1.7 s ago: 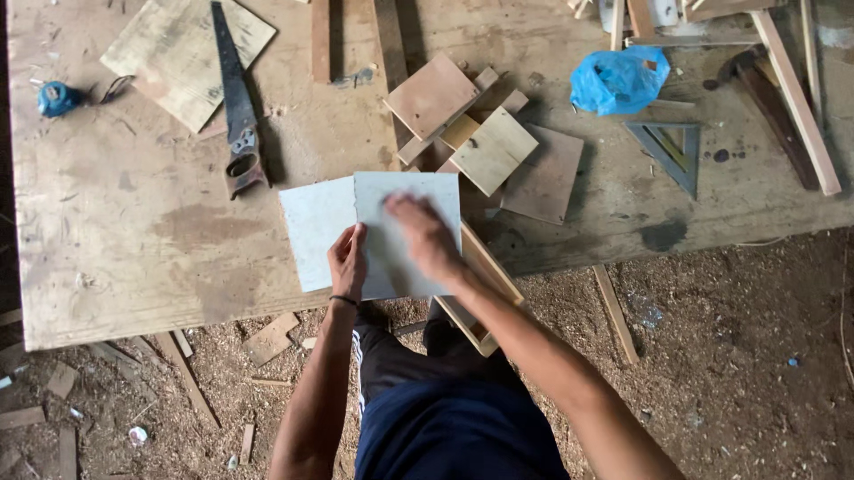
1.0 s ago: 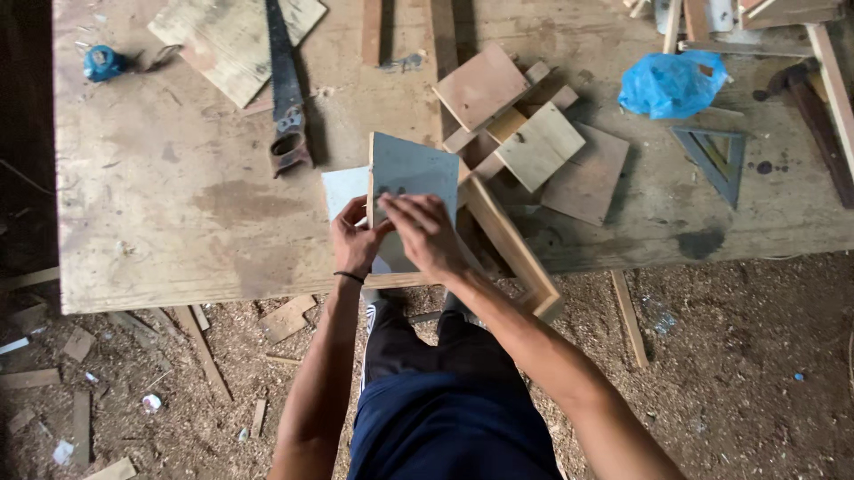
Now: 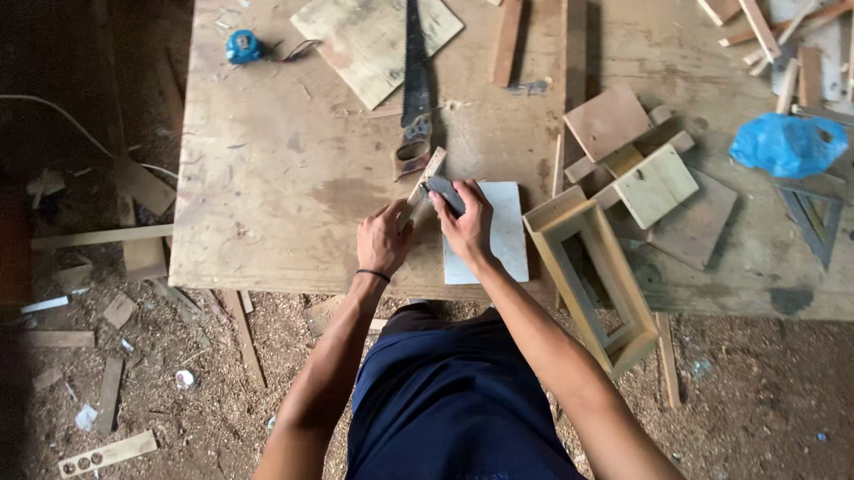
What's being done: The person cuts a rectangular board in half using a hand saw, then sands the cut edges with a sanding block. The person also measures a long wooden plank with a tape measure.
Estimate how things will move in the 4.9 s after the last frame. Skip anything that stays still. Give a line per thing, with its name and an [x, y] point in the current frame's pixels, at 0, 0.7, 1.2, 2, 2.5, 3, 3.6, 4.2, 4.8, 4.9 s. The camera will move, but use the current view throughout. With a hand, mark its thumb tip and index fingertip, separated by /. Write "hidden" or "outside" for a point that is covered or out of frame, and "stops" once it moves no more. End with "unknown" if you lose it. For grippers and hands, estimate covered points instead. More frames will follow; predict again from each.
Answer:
white-faced wooden board: [420, 191] [416, 198] [419, 209] [411, 214] [425, 200] [420, 188] [420, 181] [397, 220] [380, 213] [379, 212]
folded dark gray sandpaper: [444, 193] [420, 174] [449, 169] [445, 159] [453, 150] [460, 131] [454, 128] [403, 187] [400, 159] [400, 157]
left hand: [411, 224]/[407, 202] [409, 221]/[402, 204] [408, 245]/[400, 216] [395, 250]/[385, 231] [414, 223]/[404, 205] [410, 221]/[399, 194] [412, 221]/[402, 197] [383, 233]/[374, 239] [382, 211]/[368, 185] [381, 210]/[367, 184]
right hand: [432, 194]/[438, 195] [410, 179]/[421, 170] [443, 169]/[445, 162] [448, 165]/[442, 152] [459, 151]/[448, 152] [467, 135]/[451, 139] [475, 128]/[453, 120] [421, 191]/[398, 177] [406, 165]/[400, 152] [409, 168]/[402, 160]

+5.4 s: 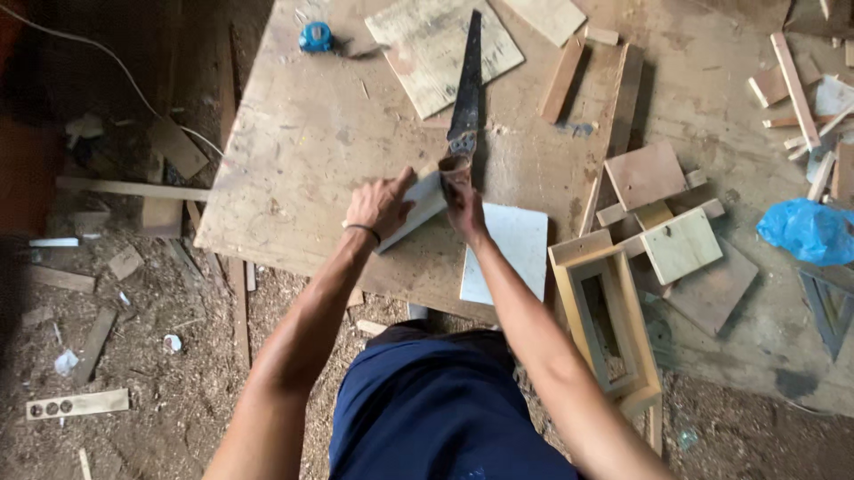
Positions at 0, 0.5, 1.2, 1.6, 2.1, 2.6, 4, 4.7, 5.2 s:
white-faced wooden board: [412, 208] [410, 200] [406, 202] [408, 198] [402, 204] [413, 199] [395, 205] stops
folded dark gray sandpaper: [448, 185] [446, 184] [446, 163] [449, 182] [412, 166] [453, 158] [446, 193] [446, 186] [434, 173]
left hand: [412, 197]/[407, 170] [410, 199]/[409, 168] [408, 198]/[407, 170] [409, 201]/[406, 173] [406, 205]/[402, 168] [386, 219]/[379, 197] [401, 209]/[385, 195] stops
right hand: [449, 185]/[446, 180] [444, 188]/[441, 176] [447, 182]/[443, 179] [447, 185]/[442, 172] [432, 175]/[407, 157] [466, 170]/[452, 146] [446, 190]/[439, 168] [448, 187]/[436, 167] [444, 184]/[432, 162]

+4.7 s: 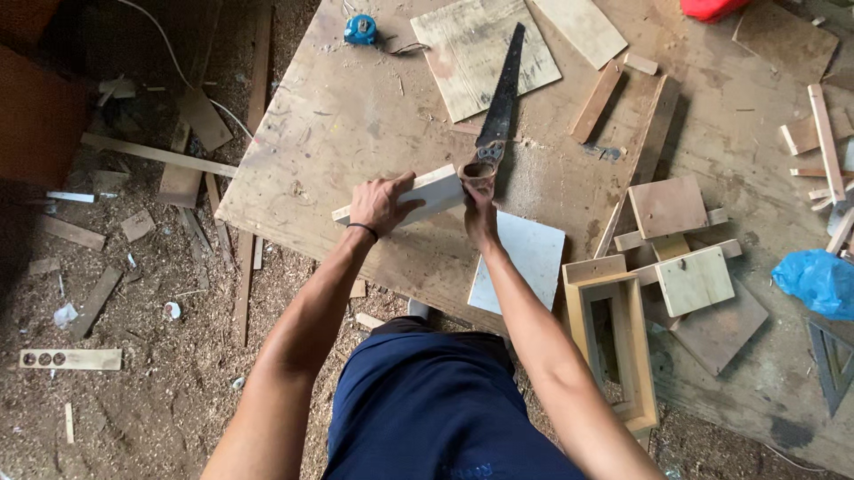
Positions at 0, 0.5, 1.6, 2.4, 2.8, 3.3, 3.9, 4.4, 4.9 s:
white-faced wooden board: [415, 197] [413, 195] [422, 200] [415, 188] [412, 185] [412, 188] [407, 189] [405, 190] [414, 177]
folded dark gray sandpaper: [467, 189] [457, 175] [471, 175] [456, 159] [453, 163] [459, 181] [444, 162] [443, 166] [497, 164]
left hand: [424, 201]/[410, 186] [420, 200]/[407, 185] [401, 201]/[390, 189] [424, 196]/[412, 172] [419, 193]/[410, 166] [413, 193]/[400, 168] [415, 195]/[402, 171] [412, 195]/[400, 171] [394, 193]/[394, 166]
right hand: [469, 191]/[459, 170] [466, 187]/[457, 164] [483, 181]/[473, 163] [464, 178]/[457, 153] [463, 179]/[457, 153] [460, 183]/[455, 155] [449, 172]/[443, 143] [451, 188]/[449, 158] [499, 171]/[500, 156]

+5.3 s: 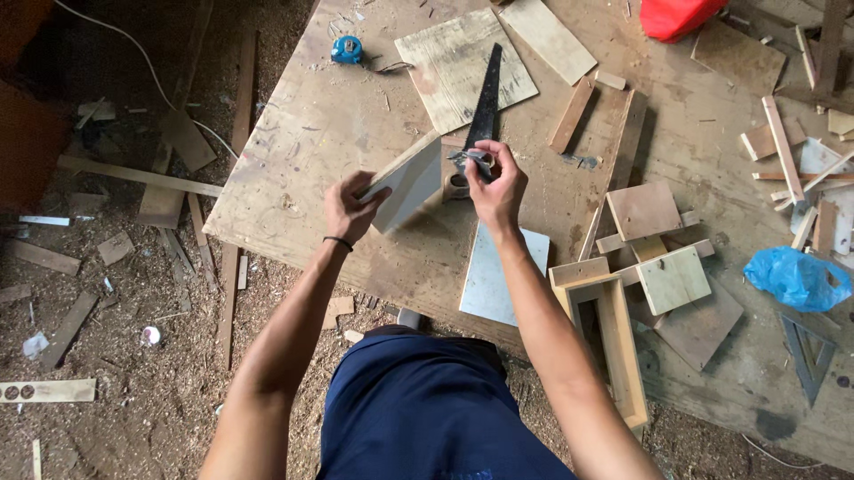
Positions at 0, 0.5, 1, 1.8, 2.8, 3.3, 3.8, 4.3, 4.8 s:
white-faced wooden board: [406, 183] [407, 201] [411, 204] [406, 206] [408, 211] stops
folded dark gray sandpaper: [474, 161] [444, 163] [448, 173] [434, 174] [422, 177] [434, 177] [450, 175] [419, 181] [450, 184]
left hand: [387, 191]/[380, 176] [405, 192]/[400, 175] [415, 193]/[409, 181] [413, 194]/[402, 178] [418, 200]/[403, 193] [419, 199]/[407, 197] [422, 203]/[407, 196] [421, 204]/[409, 201] [429, 205]/[416, 187]
right hand: [471, 157]/[476, 144] [447, 165]/[440, 147] [463, 177]/[447, 166] [427, 172]/[416, 160] [425, 182]/[405, 161] [435, 176]/[415, 166] [440, 172]/[429, 159] [428, 186]/[404, 163] [448, 178]/[426, 156]

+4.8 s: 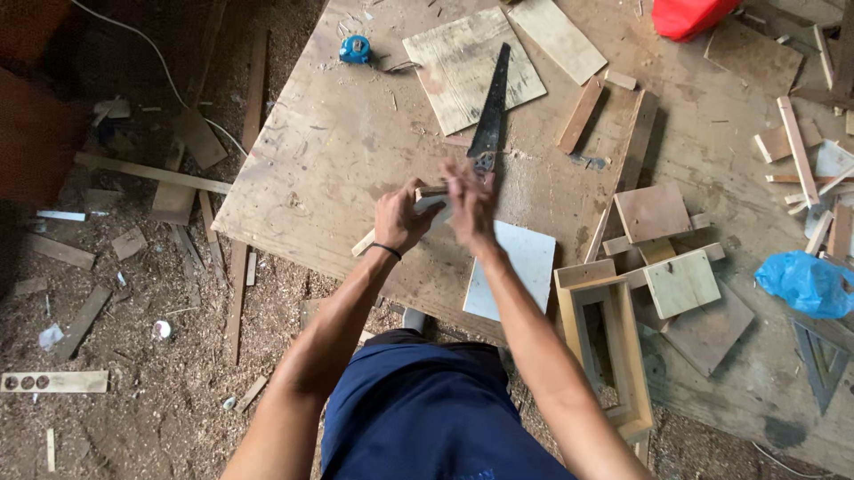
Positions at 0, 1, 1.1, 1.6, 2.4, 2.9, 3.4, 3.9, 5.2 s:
white-faced wooden board: [418, 215] [421, 208] [418, 208] [416, 210] [425, 208] [430, 209] [430, 209] [430, 207] [456, 190]
folded dark gray sandpaper: [458, 183] [468, 174] [439, 177] [445, 191] [446, 178] [457, 180] [450, 178] [447, 176] [526, 167]
right hand: [456, 177]/[434, 155] [466, 173]/[449, 151] [444, 181]/[420, 158] [442, 207]/[443, 163] [461, 197]/[452, 173] [465, 195]/[447, 169] [461, 196]/[442, 173] [463, 194]/[441, 166] [525, 182]/[521, 176]

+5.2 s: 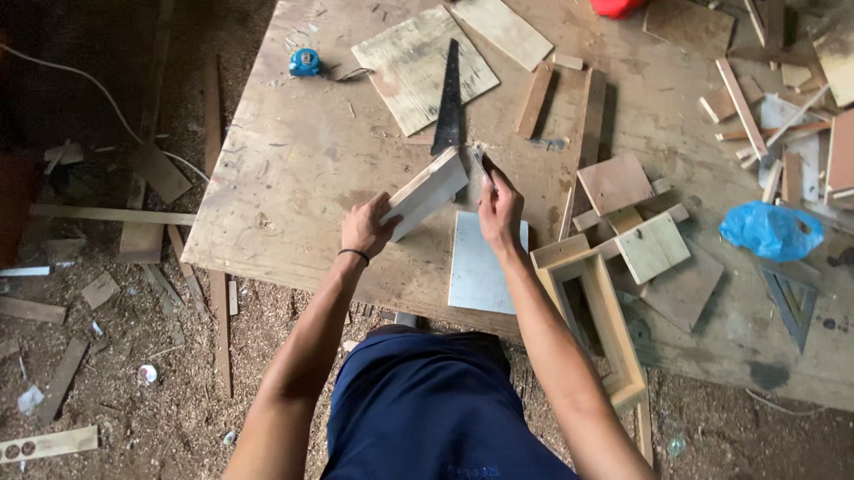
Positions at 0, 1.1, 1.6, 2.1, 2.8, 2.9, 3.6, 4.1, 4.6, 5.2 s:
white-faced wooden board: [422, 195] [368, 194] [371, 194] [365, 196] [374, 193] [370, 192] [365, 200] [367, 204] [367, 203] [429, 174]
folded dark gray sandpaper: [484, 164] [390, 161] [404, 171] [395, 166] [425, 177] [432, 182] [407, 174] [408, 177] [421, 178] [482, 183]
left hand: [399, 218]/[392, 200] [387, 184]/[372, 166] [386, 187]/[370, 172] [380, 188]/[363, 171] [376, 190]/[355, 171] [374, 192]/[352, 172] [368, 200]/[344, 178] [372, 202]/[355, 184] [370, 203]/[346, 188] [429, 182]/[418, 174]
right hand: [485, 178]/[481, 173] [395, 174]/[384, 152] [412, 188]/[398, 161] [408, 183]/[395, 156] [438, 192]/[425, 174] [445, 199]/[432, 175] [431, 196]/[409, 172] [432, 197]/[411, 170] [433, 189]/[422, 165] [481, 187]/[478, 173]

